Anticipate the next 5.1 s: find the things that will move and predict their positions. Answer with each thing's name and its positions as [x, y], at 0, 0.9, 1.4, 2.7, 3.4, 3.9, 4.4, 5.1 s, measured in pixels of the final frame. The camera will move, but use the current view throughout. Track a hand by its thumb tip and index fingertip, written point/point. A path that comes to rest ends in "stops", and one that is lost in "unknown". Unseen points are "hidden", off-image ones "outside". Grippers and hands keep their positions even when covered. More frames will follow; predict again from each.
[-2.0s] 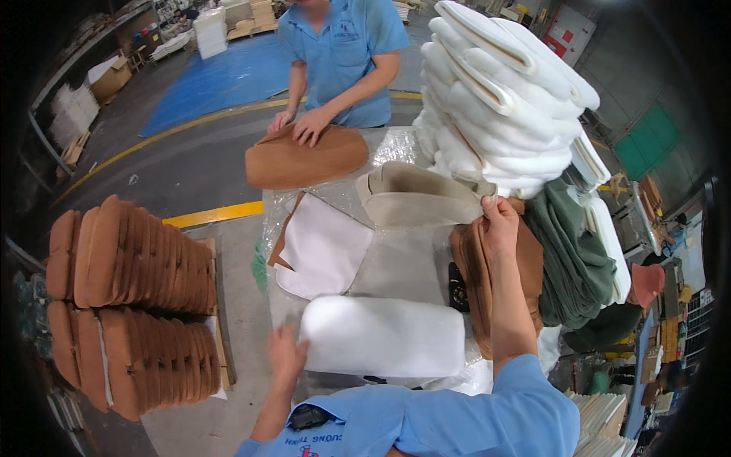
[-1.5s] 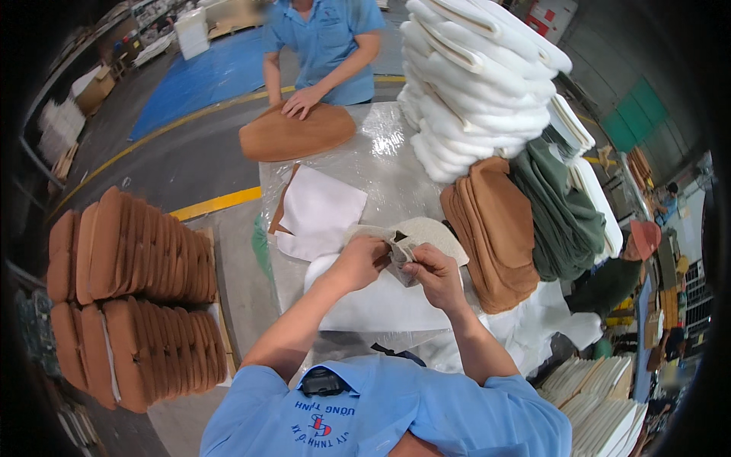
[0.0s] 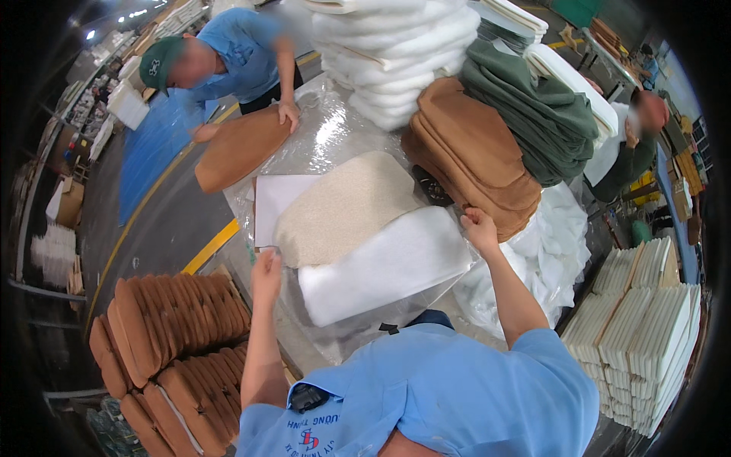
white padded cushion insert: [386, 265] [385, 291] [374, 281] [394, 311] [392, 323] [392, 318] [386, 297] [384, 296]
left hand: [280, 254]/[275, 247] [277, 295]/[292, 292] [272, 301]/[288, 291] [354, 353]/[355, 321] [264, 322]/[271, 326] [325, 357]/[320, 324] [335, 348]/[336, 314] [345, 337]/[346, 305]
right hand: [459, 216]/[464, 209] [451, 252]/[456, 247] [458, 234]/[444, 251] [475, 241]/[469, 246] [470, 242]/[468, 247] [466, 251]/[464, 257] [451, 254]/[451, 245] [320, 196]/[307, 181]

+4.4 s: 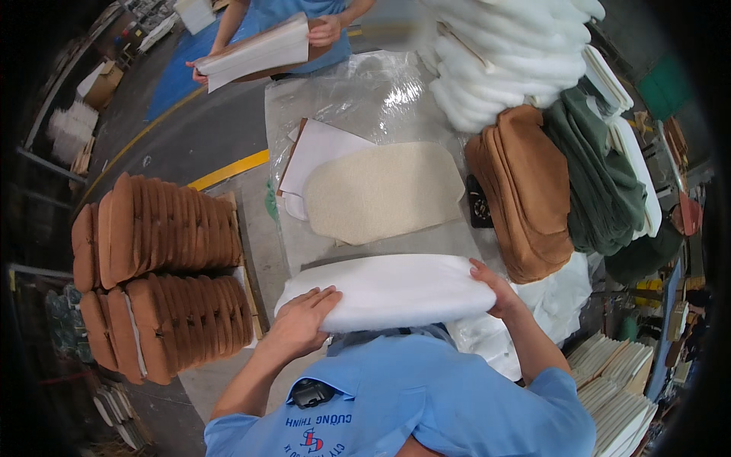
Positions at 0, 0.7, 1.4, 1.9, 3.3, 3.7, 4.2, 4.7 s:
beige fabric cushion cover: [384, 192] [382, 199] [394, 161] [415, 189] [440, 293] [408, 279] [416, 273] [410, 269]
white padded cushion insert: [388, 291] [387, 290] [397, 288] [397, 288] [397, 288] [397, 288] [348, 289] [353, 302]
left hand: [323, 329]/[337, 294] [336, 320]/[348, 287] [346, 233]/[333, 204] [367, 220]/[372, 194] [329, 305]/[356, 272] [317, 326]/[328, 299] [317, 324]/[305, 302] [315, 337]/[294, 304]
right hand: [470, 274]/[468, 264] [357, 163]/[349, 143] [442, 148]/[435, 139] [476, 158]/[468, 154] [579, 318]/[567, 326] [310, 287]/[313, 288] [307, 305]/[315, 301] [320, 293]/[327, 295]

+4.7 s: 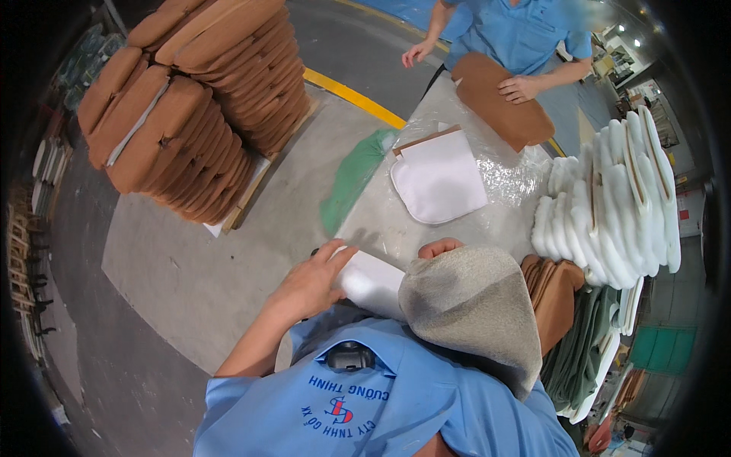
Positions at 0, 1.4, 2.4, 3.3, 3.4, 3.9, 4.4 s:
beige fabric cushion cover: [474, 306] [376, 277] [370, 306] [370, 294] [376, 288] [400, 279] [419, 273]
white padded cushion insert: [377, 286] hidden [429, 317] [449, 327] [448, 330] hidden hidden
left hand: [342, 291]/[353, 249] [334, 260]/[345, 263] [333, 269]/[339, 247] [317, 261]/[319, 245] [320, 258]/[323, 242] [334, 253]/[336, 238] [336, 262]/[347, 243]
right hand: [428, 271]/[421, 275] [347, 235]/[339, 238] [402, 299]/[413, 305] [426, 287]/[437, 297] [432, 278]/[442, 285] [483, 331]/[486, 313] [508, 337]/[513, 323]

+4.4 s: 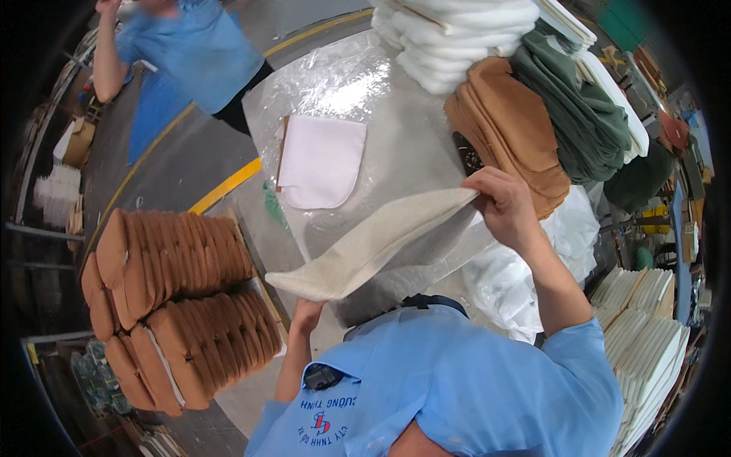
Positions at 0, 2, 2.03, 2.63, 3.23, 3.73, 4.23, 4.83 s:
beige fabric cushion cover: [371, 242] [431, 302] [432, 303] [393, 299] [395, 308] [392, 305] [388, 294] [383, 303]
left hand: [335, 294]/[328, 274] [395, 330]/[405, 325] [395, 332]/[406, 328] [438, 294]/[442, 287] [438, 297]/[437, 276] [420, 303]/[411, 290] [422, 289]/[418, 285] [424, 302]/[432, 296]
right hand: [479, 200]/[465, 189] [450, 292]/[435, 285] [446, 291]/[427, 286] [443, 294]/[422, 295] [421, 304]/[423, 298] [428, 305]/[424, 297] [411, 307]/[407, 298] [402, 316]/[401, 298]

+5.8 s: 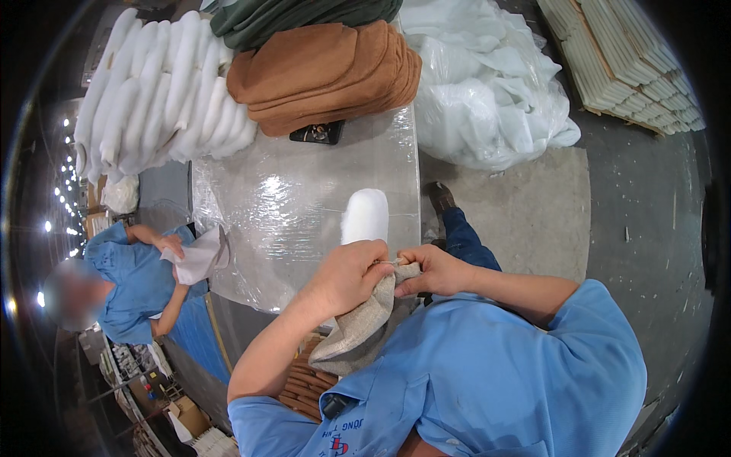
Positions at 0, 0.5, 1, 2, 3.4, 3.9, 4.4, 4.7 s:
beige fabric cushion cover: [363, 322] [352, 321] [360, 322] [345, 264] [400, 238] [406, 226] [416, 227] [422, 234]
white padded cushion insert: [365, 219] [365, 219] [365, 219] [336, 162] hidden hidden hidden hidden
left hand: [390, 268]/[379, 265] [384, 282]/[363, 278] [378, 266]/[363, 265] [366, 199]/[363, 199] [426, 172]/[422, 185] [433, 165]/[428, 179] [435, 166]/[431, 183] [432, 166]/[427, 185]
right hand: [396, 291]/[397, 281] [399, 280]/[393, 273] [395, 278]/[403, 264] [375, 199]/[385, 204] [431, 163]/[411, 178] [439, 162]/[418, 173] [435, 162]/[422, 175] [432, 162]/[419, 175]

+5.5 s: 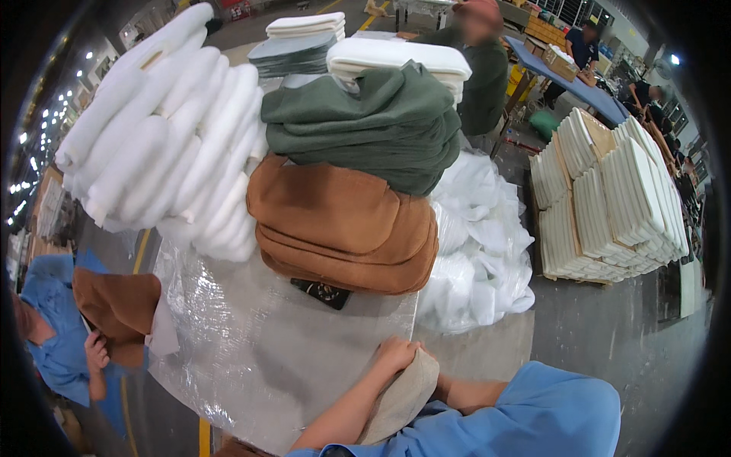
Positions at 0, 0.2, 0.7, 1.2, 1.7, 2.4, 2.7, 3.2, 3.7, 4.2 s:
beige fabric cushion cover: [402, 394] [408, 396] [398, 389] [398, 388] [385, 397] [376, 401] [384, 394] [381, 396] [384, 393] [374, 394]
left hand: [419, 344]/[408, 350] [421, 344]/[409, 349] [416, 338]/[404, 345] [419, 339]/[406, 348] [365, 397]/[361, 407] [342, 385]/[342, 390] [359, 388]/[357, 389] [385, 369]/[379, 372] [375, 367]/[368, 366] [342, 400]/[335, 403]
right hand: [420, 343]/[403, 350] [419, 343]/[401, 350] [418, 335]/[399, 340] [414, 330]/[400, 340] [409, 331]/[393, 338] [409, 333]/[394, 342] [410, 332]/[398, 340] [407, 333]/[393, 347] [401, 333]/[391, 342] [408, 329]/[390, 340]

